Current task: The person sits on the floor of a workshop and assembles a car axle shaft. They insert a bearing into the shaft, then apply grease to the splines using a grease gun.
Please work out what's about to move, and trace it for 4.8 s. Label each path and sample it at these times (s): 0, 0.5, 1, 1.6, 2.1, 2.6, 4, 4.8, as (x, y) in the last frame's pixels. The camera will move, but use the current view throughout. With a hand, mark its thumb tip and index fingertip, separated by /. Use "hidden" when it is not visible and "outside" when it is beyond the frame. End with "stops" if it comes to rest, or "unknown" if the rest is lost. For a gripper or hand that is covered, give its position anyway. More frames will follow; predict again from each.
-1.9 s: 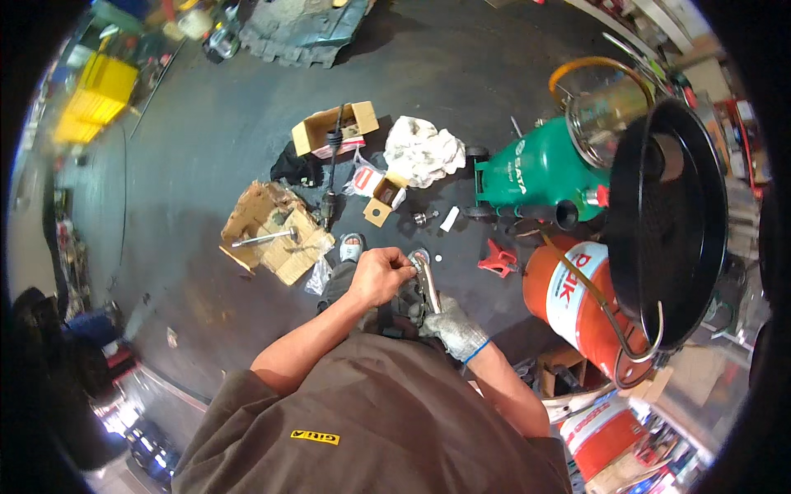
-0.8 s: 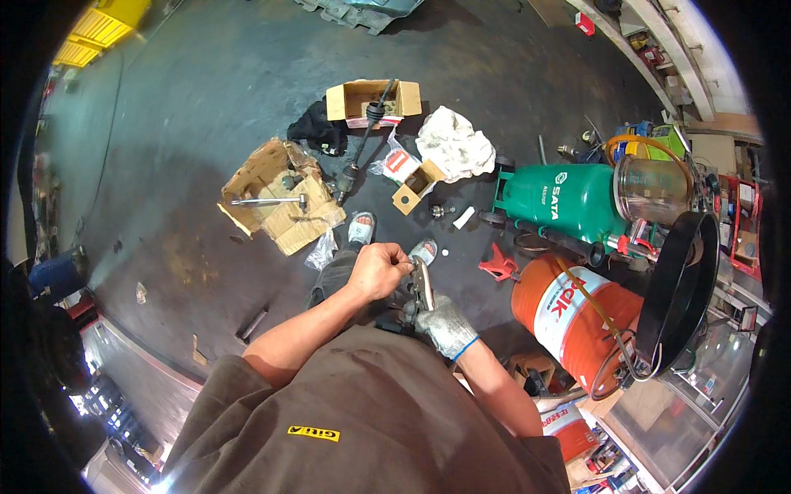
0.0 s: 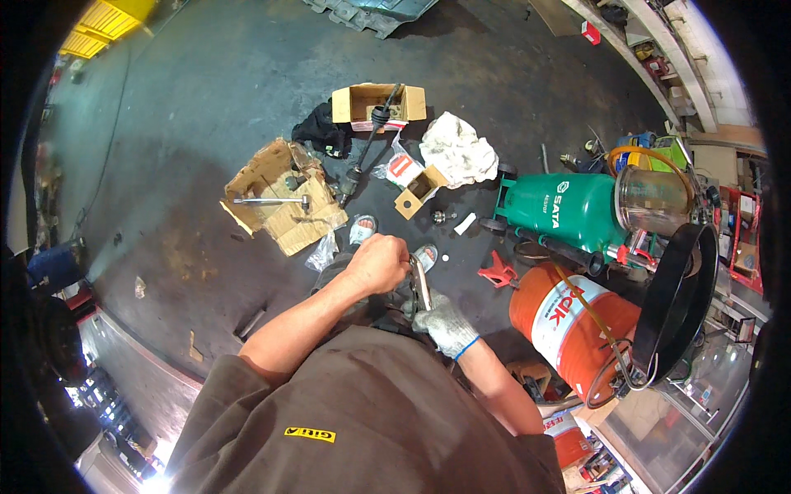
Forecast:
silver locking pliers: (420, 285) (421, 282) (418, 281) (424, 271) (423, 263) (424, 260) (426, 265) (409, 239)
small metal snap ring: hidden hidden hidden hidden (408, 244) (412, 240) (395, 230) (393, 216)
left hand: (405, 267)/(400, 262) (407, 262)/(402, 258) (405, 263)/(402, 259) (403, 256)/(397, 258) (405, 246)/(403, 248) (410, 240)/(406, 243) (392, 228)/(392, 232) (392, 216)/(390, 216)
right hand: (409, 314)/(405, 305) (409, 307)/(407, 297) (405, 307)/(408, 304) (421, 303)/(407, 283) (412, 294)/(403, 274) (401, 294)/(397, 278) (420, 286)/(409, 273) (403, 251)/(400, 232)

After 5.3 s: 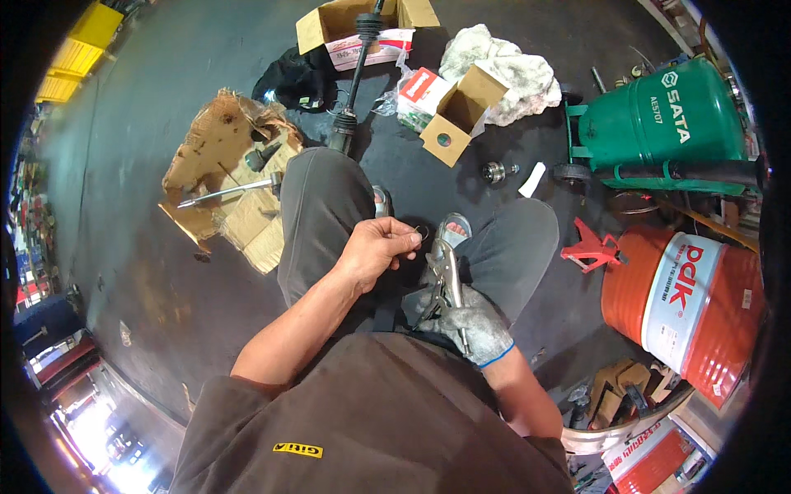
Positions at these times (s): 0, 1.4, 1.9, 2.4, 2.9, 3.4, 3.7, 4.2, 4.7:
silver locking pliers: (447, 279) (432, 277) (431, 277) (426, 277) (425, 276) (424, 276) (425, 275) (430, 270) (435, 270)
small metal snap ring: (421, 232) (416, 255) hidden hidden hidden hidden hidden (411, 246) (411, 244)
left hand: (417, 238)/(414, 241) (412, 258)/(405, 256) (411, 257)/(406, 254) (407, 256)/(402, 255) (405, 255)/(400, 256) (406, 255)/(401, 256) (406, 255)/(401, 255) (408, 247)/(405, 250) (406, 241)/(406, 241)
right hand: (430, 322)/(425, 277) (429, 314)/(422, 296) (425, 311)/(421, 298) (416, 307)/(420, 304) (414, 303)/(418, 304) (414, 300)/(419, 300) (414, 301)/(420, 300) (426, 301)/(412, 291) (433, 302)/(417, 288)

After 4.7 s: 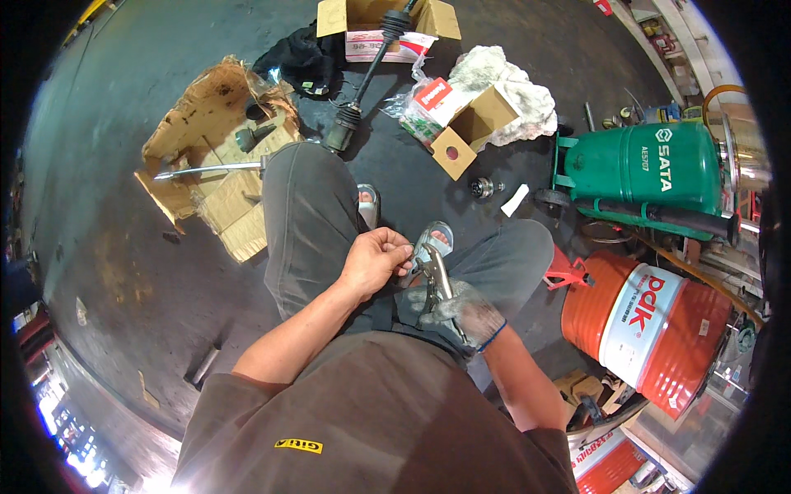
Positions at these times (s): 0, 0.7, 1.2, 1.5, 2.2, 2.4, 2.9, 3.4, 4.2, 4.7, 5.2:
left hand: (410, 248)/(408, 247) (409, 241)/(410, 236) (414, 244)/(416, 240) (418, 250)/(415, 247) (421, 250)/(416, 253) (420, 254)/(414, 258) (419, 257)/(413, 261) stops
right hand: (435, 310)/(417, 294) (440, 313)/(420, 289) (436, 318)/(423, 291) (442, 316)/(425, 287) (444, 314)/(431, 293) (437, 311)/(424, 292) (423, 307)/(419, 293) (426, 305)/(421, 293) (415, 307)/(422, 297) stops

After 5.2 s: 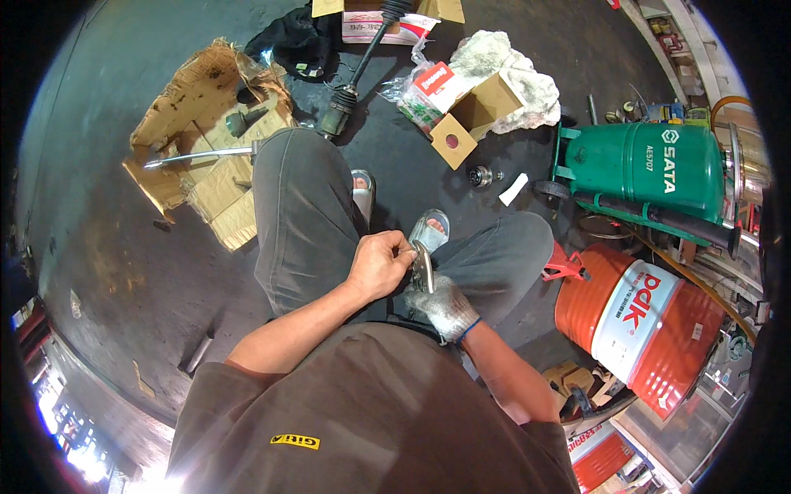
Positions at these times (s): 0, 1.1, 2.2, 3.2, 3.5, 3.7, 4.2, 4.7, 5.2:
silver locking pliers: (424, 269) (476, 268) (537, 285) (473, 220) (473, 220) (473, 220) hidden hidden hidden
left hand: (412, 251)/(404, 255) (410, 228)/(411, 233) (410, 224)/(399, 224) (401, 2)/(395, 7) outside outside outside stops
right hand: (407, 296)/(412, 290) (469, 292)/(455, 267) (528, 306)/(526, 264) (489, 225)/(490, 225) (538, 157)/(540, 153) (506, 37)/(502, 35) outside outside outside

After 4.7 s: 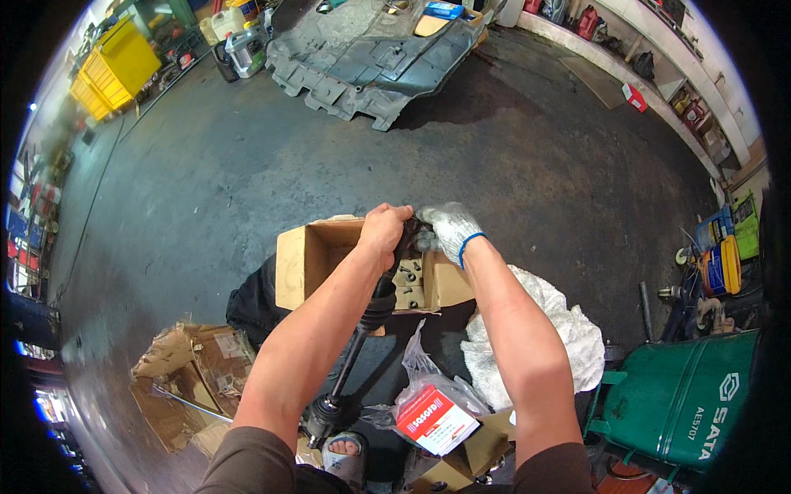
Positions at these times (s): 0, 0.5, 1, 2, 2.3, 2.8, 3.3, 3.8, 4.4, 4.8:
black axle shaft with rubber boots: (365, 329) (362, 334) (362, 334) (364, 338) (364, 340) stops
left hand: (409, 207)/(406, 214) (409, 211)/(408, 213) (406, 216)/(404, 217) (410, 215)/(415, 233) stops
right hand: (419, 212)/(416, 221) (419, 215)/(414, 224) (422, 218)/(418, 228) (421, 217)/(424, 222) (422, 220)/(425, 226) (425, 240)/(420, 248) (413, 211)/(420, 216) (411, 206)/(419, 213) (405, 214)/(416, 217) (421, 211)/(422, 222)

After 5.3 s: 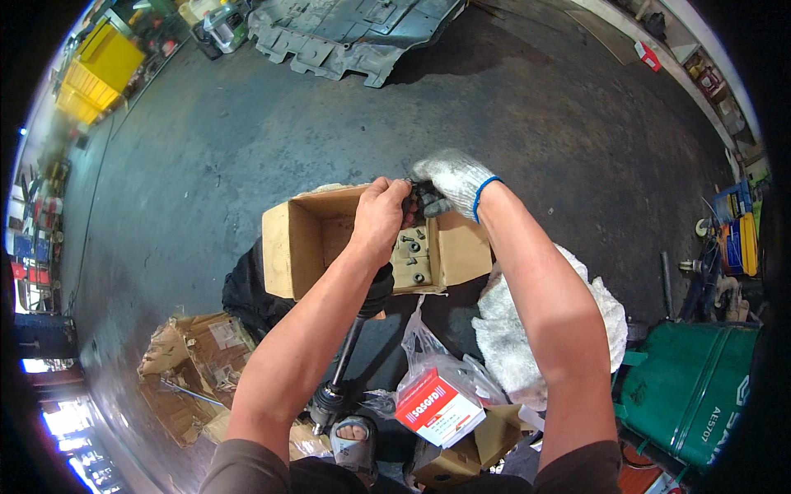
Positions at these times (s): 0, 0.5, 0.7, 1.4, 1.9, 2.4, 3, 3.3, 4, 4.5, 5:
black axle shaft with rubber boots: (358, 322) (359, 325) (359, 327) outside outside outside outside outside hidden hidden outside
left hand: (406, 183)/(407, 195) (410, 188)/(406, 200) (417, 192)/(406, 203) outside unknown
right hand: (414, 172)/(411, 188) (422, 189)/(423, 197) (421, 188)/(423, 195) outside unknown

